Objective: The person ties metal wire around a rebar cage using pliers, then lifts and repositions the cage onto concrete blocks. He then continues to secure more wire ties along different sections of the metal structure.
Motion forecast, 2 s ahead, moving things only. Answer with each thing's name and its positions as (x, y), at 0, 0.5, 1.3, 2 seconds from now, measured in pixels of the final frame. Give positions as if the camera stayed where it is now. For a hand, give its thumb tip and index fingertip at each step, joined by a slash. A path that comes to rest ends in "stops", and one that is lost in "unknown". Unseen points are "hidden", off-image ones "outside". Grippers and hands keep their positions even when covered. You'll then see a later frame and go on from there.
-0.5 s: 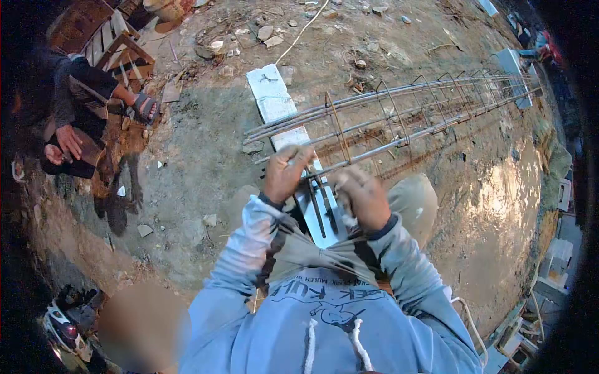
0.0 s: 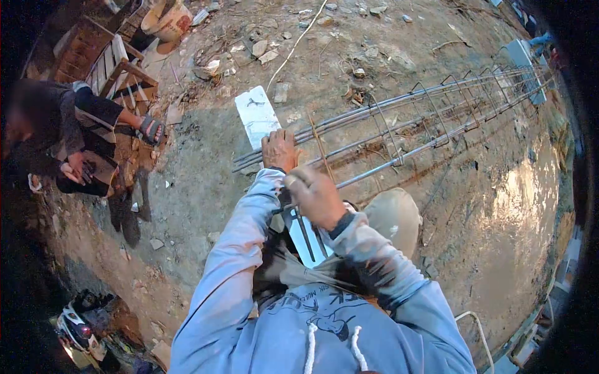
long steel rebar rod: (386, 103) (388, 103) (356, 102) (362, 102)
left hand: (299, 150)/(291, 137) (299, 140)/(292, 135) (297, 127)/(292, 121) (297, 129)/(294, 121)
right hand: (291, 178)/(290, 178) (290, 183)/(289, 179) (309, 172)/(306, 159) (322, 152)/(326, 145)

